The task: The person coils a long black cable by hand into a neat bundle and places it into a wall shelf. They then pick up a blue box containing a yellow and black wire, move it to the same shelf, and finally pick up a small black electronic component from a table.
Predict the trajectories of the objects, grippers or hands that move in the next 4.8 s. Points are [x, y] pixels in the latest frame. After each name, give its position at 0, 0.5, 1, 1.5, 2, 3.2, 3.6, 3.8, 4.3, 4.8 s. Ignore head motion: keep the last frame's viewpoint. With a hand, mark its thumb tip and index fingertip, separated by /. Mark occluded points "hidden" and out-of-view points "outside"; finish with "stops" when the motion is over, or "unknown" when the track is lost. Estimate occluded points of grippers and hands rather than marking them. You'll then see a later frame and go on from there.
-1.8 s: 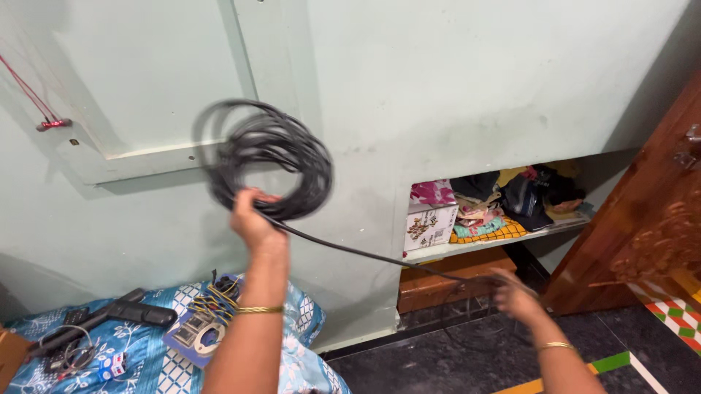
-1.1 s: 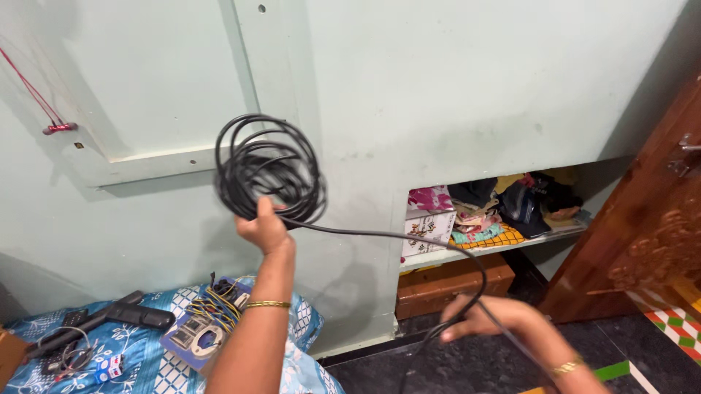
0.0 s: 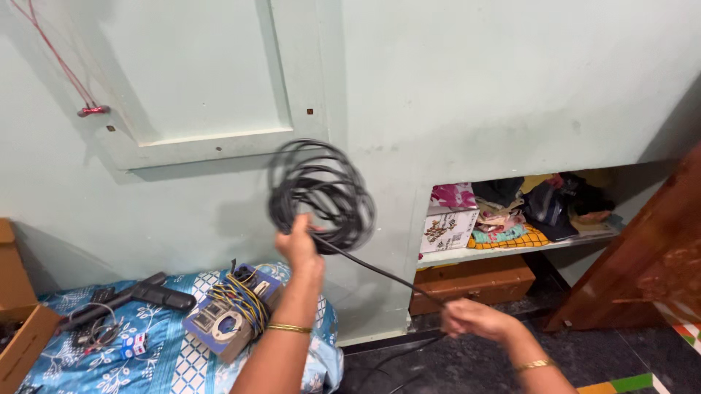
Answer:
long black cable: [321, 199] [332, 219] [328, 243] [336, 254] [344, 277] [381, 270] [351, 245] [328, 247] [288, 244] [227, 264]
left hand: [306, 214]/[300, 214] [335, 234]/[319, 231] [322, 252]/[307, 252] [327, 253]/[310, 252] [335, 280]/[316, 288] [365, 274]/[365, 279] [332, 254]/[330, 260] [312, 257]/[310, 262] [276, 257]/[273, 264] [220, 274]/[222, 281]
right hand: [450, 305]/[460, 322] [492, 257]/[486, 253] [490, 246]/[473, 249] [477, 355]/[494, 359] [498, 261]/[483, 254] [372, 306]/[369, 293] [428, 332]/[429, 343] [456, 314]/[456, 316] [542, 273]/[547, 271] [597, 303]/[631, 292]

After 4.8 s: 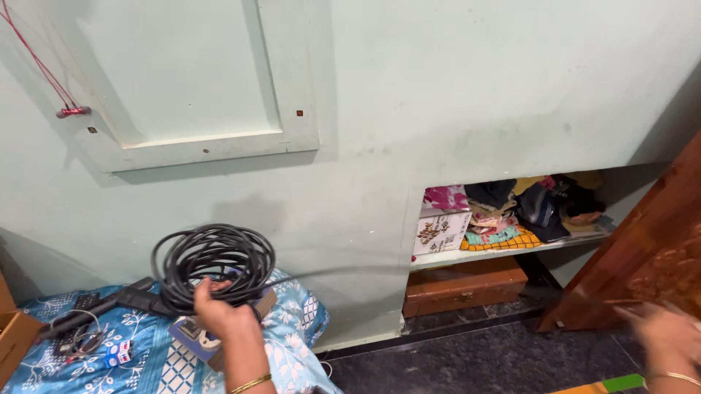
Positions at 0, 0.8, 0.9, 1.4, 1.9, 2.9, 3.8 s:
long black cable: [216, 267] [266, 250] [237, 257] [271, 259] [332, 260] [313, 256] [275, 264]
left hand: [209, 278]/[211, 284] [246, 265]/[250, 276] [223, 272]/[228, 283] [294, 271]/[288, 280] [340, 277]/[332, 280] [302, 275]/[293, 272] [284, 278]/[277, 280]
right hand: [590, 302]/[623, 290] [435, 333]/[448, 350] [468, 328]/[478, 349] [457, 249]/[449, 244] [348, 294]/[355, 293] [448, 289]/[454, 282] [433, 274]/[435, 284]

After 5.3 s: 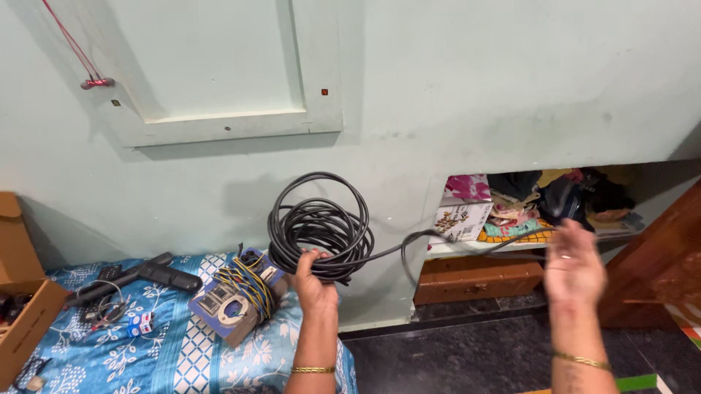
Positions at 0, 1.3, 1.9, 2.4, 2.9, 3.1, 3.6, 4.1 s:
long black cable: [321, 230] [325, 247] [316, 249] [316, 237] [357, 235] [342, 236] [331, 229] [369, 227]
left hand: [314, 250]/[307, 249] [315, 253]/[316, 262] [296, 255]/[298, 263] [300, 240]/[307, 247] [335, 237]/[337, 245] [321, 241]/[323, 247] [308, 237]/[307, 244] [349, 243]/[346, 243]
right hand: [594, 238]/[584, 241] [434, 259]/[427, 257] [502, 239]/[494, 240] [421, 310]/[429, 308] [448, 268]/[483, 265] [436, 307]/[441, 305] [460, 318]/[469, 314] [468, 299]/[480, 308]

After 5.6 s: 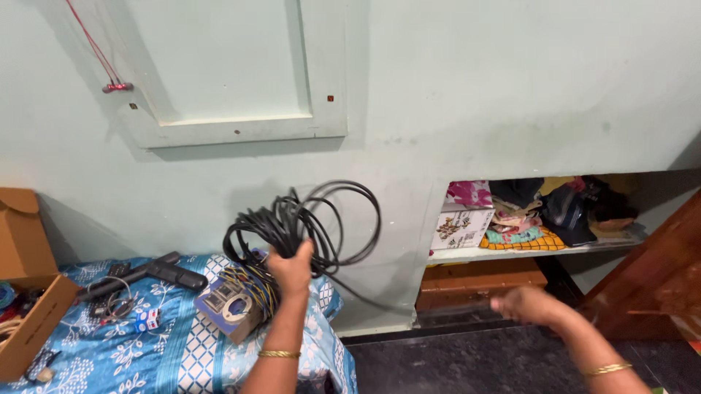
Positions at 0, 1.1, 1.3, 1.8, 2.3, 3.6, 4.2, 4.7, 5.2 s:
long black cable: [296, 232] [392, 256] [392, 257] [376, 255] [387, 250] [383, 269] [380, 252] [397, 247] [409, 256]
left hand: [310, 240]/[299, 235] [393, 272]/[386, 269] [399, 271]/[391, 267] [412, 281]/[390, 269] [431, 283]/[405, 264] [380, 284]/[377, 278] [352, 262]/[351, 269] [381, 258]/[380, 258] [405, 274]/[400, 268]
right hand: [493, 299]/[507, 311] [400, 297]/[402, 281] [406, 282]/[417, 291] [399, 298]/[413, 291] [426, 292]/[430, 283] [486, 265]/[482, 268] [505, 312]/[490, 302] [455, 314]/[467, 286] [476, 301]/[463, 290]

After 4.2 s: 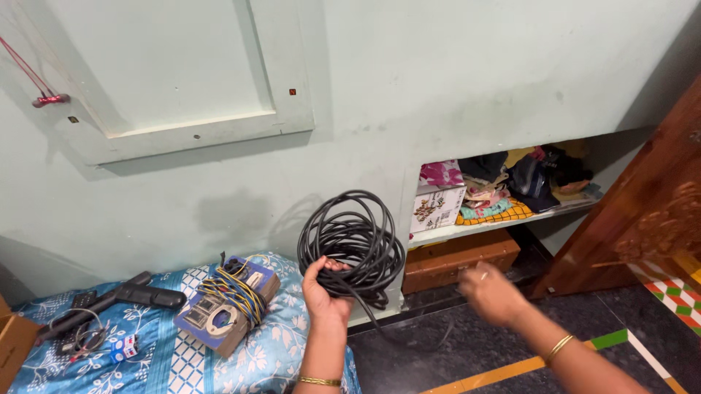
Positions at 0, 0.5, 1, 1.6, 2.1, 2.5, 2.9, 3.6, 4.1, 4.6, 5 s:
long black cable: [352, 246] [367, 240] [380, 247] [361, 255] [358, 258] [385, 245] [347, 251] [200, 270] [121, 292] [130, 299] [143, 292]
left hand: [324, 259]/[324, 267] [353, 253]/[352, 253] [377, 265]/[372, 260] [400, 279]/[385, 272] [382, 271]/[372, 263] [374, 264]/[381, 257] [334, 277]/[336, 271] [172, 303]/[177, 303] [87, 318]/[95, 320] [118, 306]/[122, 310] [121, 299]/[100, 306]
right hand: [474, 291]/[460, 284] [427, 299]/[436, 270] [446, 284]/[433, 274] [427, 226]/[417, 233] [435, 236]/[423, 236] [375, 305]/[388, 254] [332, 317]/[336, 257] [184, 340]/[169, 277] [87, 359]/[72, 299] [88, 353]/[113, 293] [107, 344]/[131, 300]

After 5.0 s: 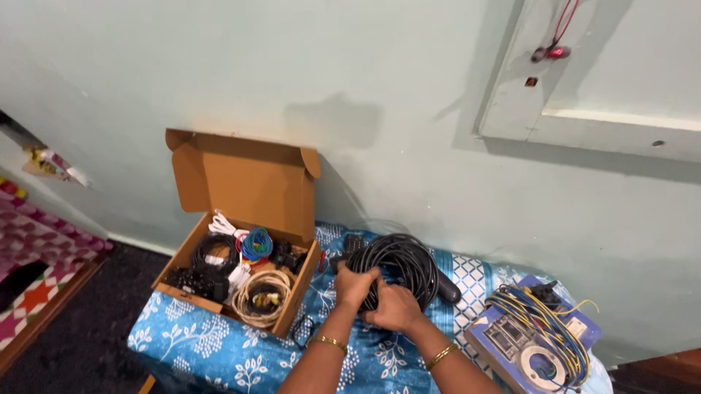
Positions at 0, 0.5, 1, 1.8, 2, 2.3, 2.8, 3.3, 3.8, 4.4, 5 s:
long black cable: [396, 271] [390, 270] [372, 276] [377, 298] [379, 298] [393, 301] [399, 305] [397, 304] [401, 293] [386, 297] [412, 274]
left hand: [376, 269]/[350, 263] [367, 270]/[348, 262] [358, 280]/[334, 265] [373, 299]/[349, 267] [370, 299]/[354, 269] [386, 293]/[382, 272] [395, 287]/[380, 269] [390, 287]/[371, 267] [387, 281]/[372, 257] [380, 276]/[383, 279] [382, 261]/[382, 267]
right hand: [368, 318]/[385, 276] [360, 317]/[371, 291] [370, 289]/[382, 280] [390, 286]/[401, 255] [386, 289]/[401, 255] [401, 277]/[405, 256] [430, 270]/[431, 264] [425, 291]/[428, 275] [436, 249]/[445, 246] [413, 254]/[419, 249] [399, 327]/[399, 325]

